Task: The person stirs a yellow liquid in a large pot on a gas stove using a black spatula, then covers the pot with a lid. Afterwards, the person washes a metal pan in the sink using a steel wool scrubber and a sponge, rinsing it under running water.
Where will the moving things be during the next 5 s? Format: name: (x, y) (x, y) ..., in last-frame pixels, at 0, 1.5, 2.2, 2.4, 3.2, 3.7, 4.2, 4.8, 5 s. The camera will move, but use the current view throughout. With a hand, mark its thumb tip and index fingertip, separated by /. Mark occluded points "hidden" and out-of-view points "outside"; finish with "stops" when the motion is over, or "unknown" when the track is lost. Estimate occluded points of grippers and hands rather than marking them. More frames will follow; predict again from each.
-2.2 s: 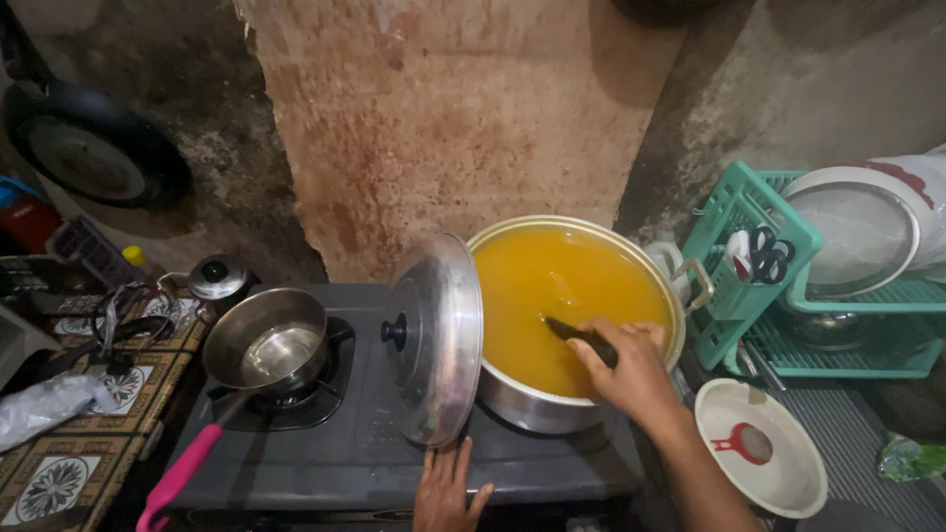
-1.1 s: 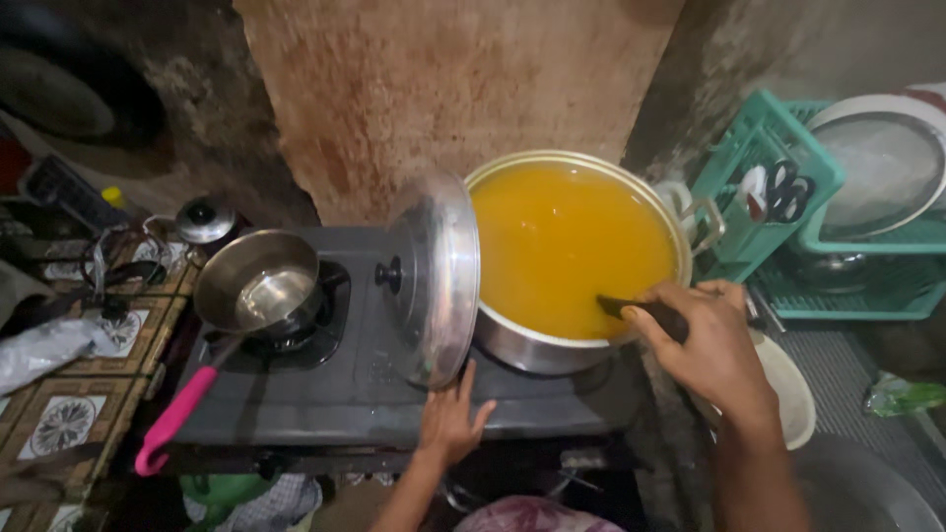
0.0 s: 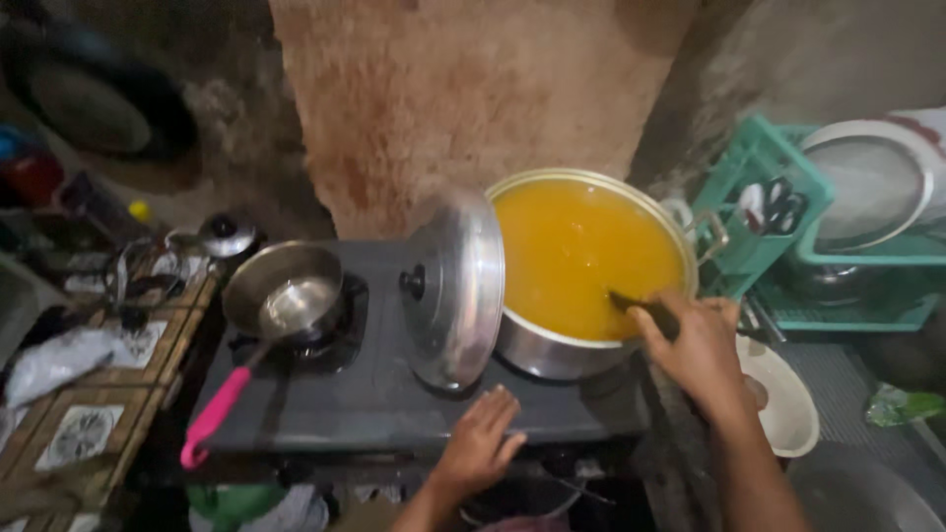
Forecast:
black spatula: (637, 307) (613, 337) (605, 310) (604, 295) (617, 325) (600, 286) (654, 297) (606, 326) (567, 317)
metal pot lid with black knob: (452, 288) (456, 270) (453, 284) (456, 279) (445, 269) (443, 263) (442, 263) (436, 281) (434, 279)
left hand: (524, 436)/(517, 400) (419, 250)/(414, 230) (422, 259)/(414, 240) (491, 286)/(467, 238) (497, 311)/(469, 252) (496, 314)/(467, 254) (493, 301)/(464, 253) (484, 276)/(469, 240) (482, 275)/(468, 239)
right hand: (633, 315)/(647, 302) (635, 331)/(639, 325) (645, 327)/(645, 309) (640, 316)/(640, 299) (620, 334)/(626, 318) (602, 295)/(609, 278) (656, 305)/(671, 293) (608, 331)/(622, 320) (571, 320)/(583, 312)

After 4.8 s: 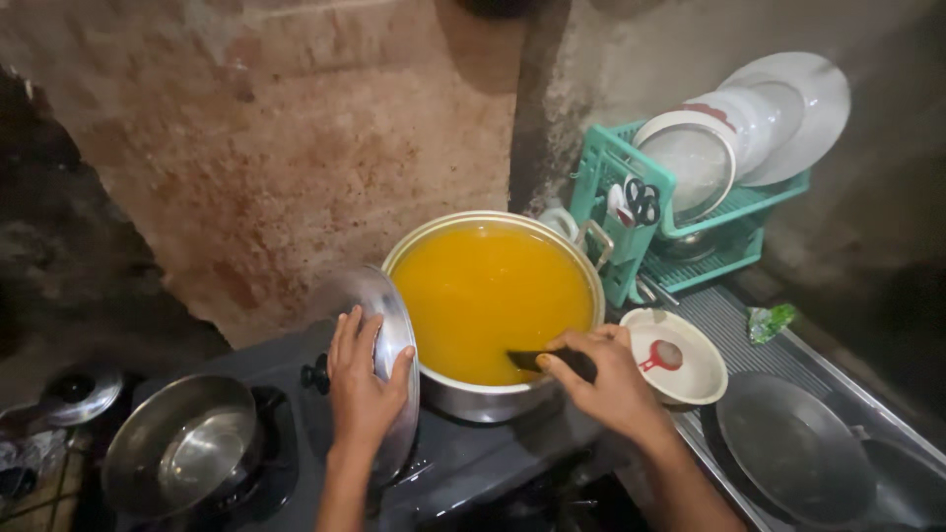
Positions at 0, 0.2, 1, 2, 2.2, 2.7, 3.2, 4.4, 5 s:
black spatula: (541, 361) (503, 365) (537, 320) (487, 332) (508, 316) (558, 331) (513, 362) (551, 327) (502, 359)
metal pot lid with black knob: (355, 372) (350, 371) (325, 378) (324, 363) (325, 365) stops
left hand: (406, 351)/(377, 319) (403, 351)/(376, 318) (392, 360)/(363, 324) (390, 358)/(363, 323) (389, 359)/(362, 322) (390, 355)/(354, 315) (398, 359)/(361, 316) (394, 358)/(355, 315) (392, 358)/(350, 315)
right hand: (545, 366)/(553, 348) (508, 368)/(516, 355) (536, 325)/(553, 312) (487, 344)/(496, 327) (509, 325)/(520, 312) (556, 335)/(570, 326) (517, 368)/(527, 354) (549, 332)/(564, 323) (507, 365)/(517, 348)

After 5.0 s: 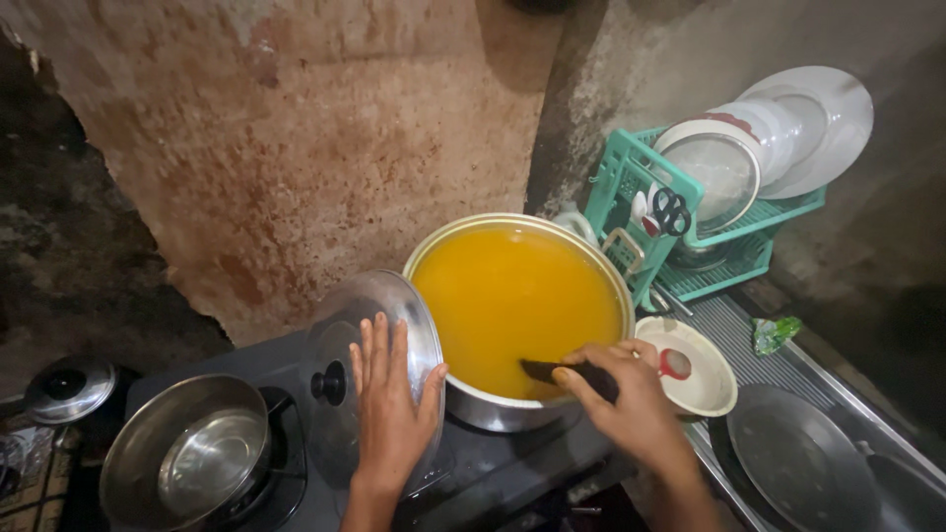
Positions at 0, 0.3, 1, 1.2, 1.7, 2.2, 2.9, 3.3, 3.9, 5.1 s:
black spatula: (554, 372) (521, 359) (570, 317) (592, 328) (595, 366) (524, 371) (557, 319) (597, 329) (571, 379) (580, 323)
right hand: (561, 379)/(570, 361) (528, 367)/(536, 351) (574, 323)/(584, 314) (593, 333)/(607, 318) (603, 364)/(610, 353) (536, 373)/(541, 356) (561, 325)/(572, 314) (598, 335)/(609, 322) (584, 382)/(592, 364) (584, 328)/(596, 318)

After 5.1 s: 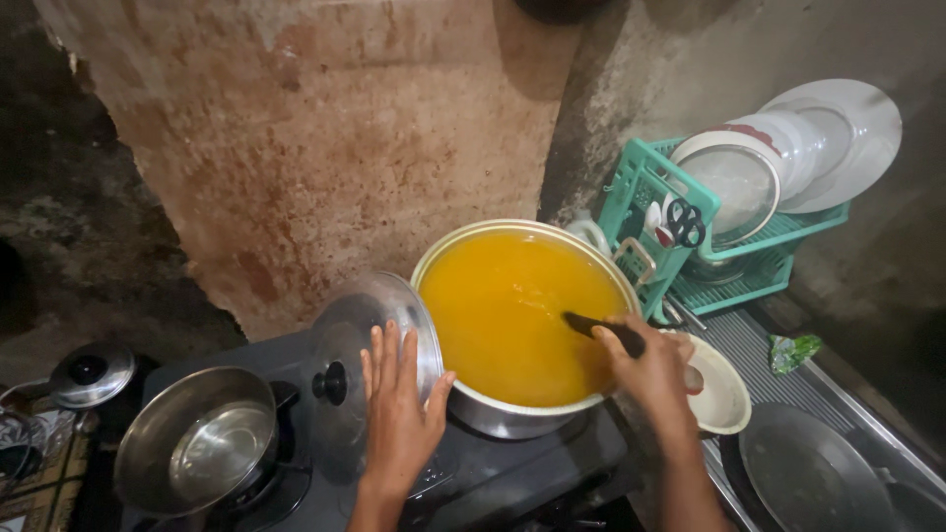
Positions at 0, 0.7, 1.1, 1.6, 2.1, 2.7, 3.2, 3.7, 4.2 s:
black spatula: (593, 328) (603, 376) (547, 380) (534, 337) (590, 326) (618, 367) (552, 383) (539, 347) (601, 335)
right hand: (597, 333)/(609, 323) (615, 378)/(621, 364) (562, 380)/(567, 369) (542, 341)/(552, 331) (598, 327)/(609, 318) (623, 374)/(634, 362) (567, 388)/(572, 370) (548, 352)/(558, 343) (607, 343)/(621, 332)

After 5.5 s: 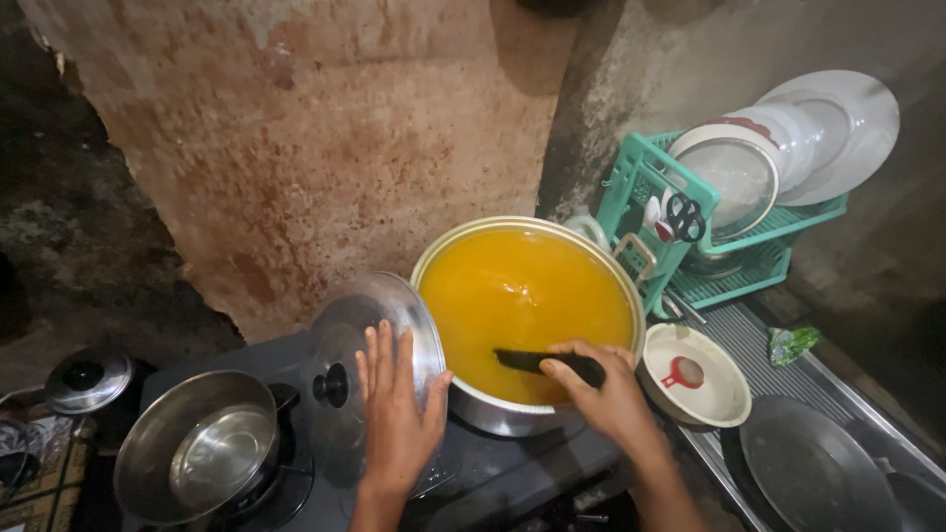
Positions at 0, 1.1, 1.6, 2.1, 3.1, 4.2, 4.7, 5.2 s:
black spatula: (537, 362) (625, 358) (571, 386) (542, 342) (627, 362) (543, 339) (607, 337) (610, 373)
right hand: (547, 370)/(554, 358) (632, 364)/(643, 352) (594, 380)/(595, 369) (550, 345)/(560, 334) (636, 364)/(646, 352) (545, 347)/(554, 333) (608, 348)/(619, 334) (618, 367)/(627, 356)

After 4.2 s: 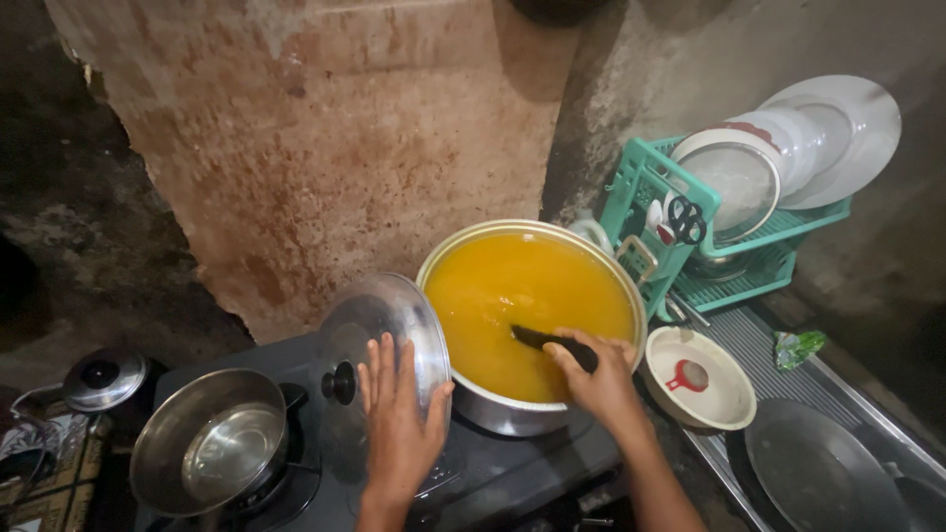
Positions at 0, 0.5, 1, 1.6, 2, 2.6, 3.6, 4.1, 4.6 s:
black spatula: (547, 341) (611, 338) (614, 373) (549, 381) (547, 337) (616, 341) (539, 368) (587, 331) (651, 365)
metal pot lid with black knob: (383, 381) (384, 383) (374, 389) (381, 388) (384, 387) (383, 385) (378, 382) (382, 381) (403, 387)
left hand: (445, 384)/(405, 341) (449, 383)/(409, 340) (450, 384)/(414, 341) (449, 383)/(410, 342) (444, 384)/(405, 342) (444, 383)/(406, 340) (444, 388)/(410, 340) (462, 384)/(423, 339) (488, 389)/(445, 349)
right hand: (549, 349)/(558, 335) (612, 349)/(623, 335) (622, 367)/(631, 357) (565, 383)/(568, 370) (556, 341)/(565, 331) (619, 346)/(633, 335) (549, 381)/(560, 366) (590, 339)/(601, 330) (661, 369)/(664, 355)

